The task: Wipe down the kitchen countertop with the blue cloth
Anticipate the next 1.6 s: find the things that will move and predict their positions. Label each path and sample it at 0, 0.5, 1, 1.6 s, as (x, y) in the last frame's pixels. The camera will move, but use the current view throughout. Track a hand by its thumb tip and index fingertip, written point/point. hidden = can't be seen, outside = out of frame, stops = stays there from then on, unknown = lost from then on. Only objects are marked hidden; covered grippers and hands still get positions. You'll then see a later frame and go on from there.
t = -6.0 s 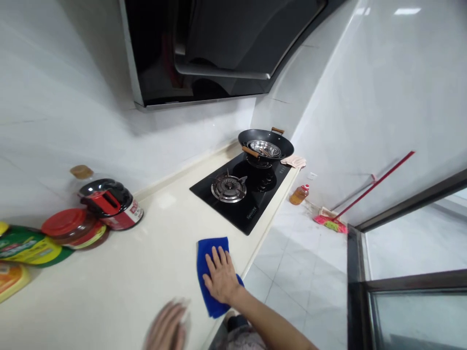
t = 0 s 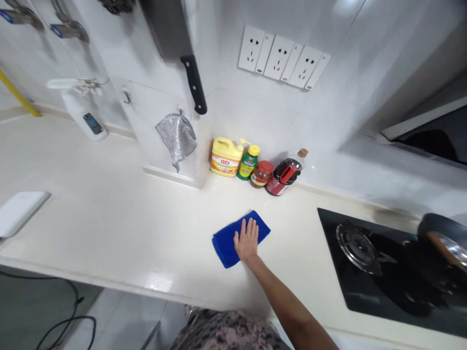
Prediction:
blue cloth: (240, 238) (246, 266) (242, 251) (180, 231)
right hand: (235, 232)/(244, 220) (243, 259)/(249, 240) (240, 248)/(249, 235) (174, 227)/(179, 209)

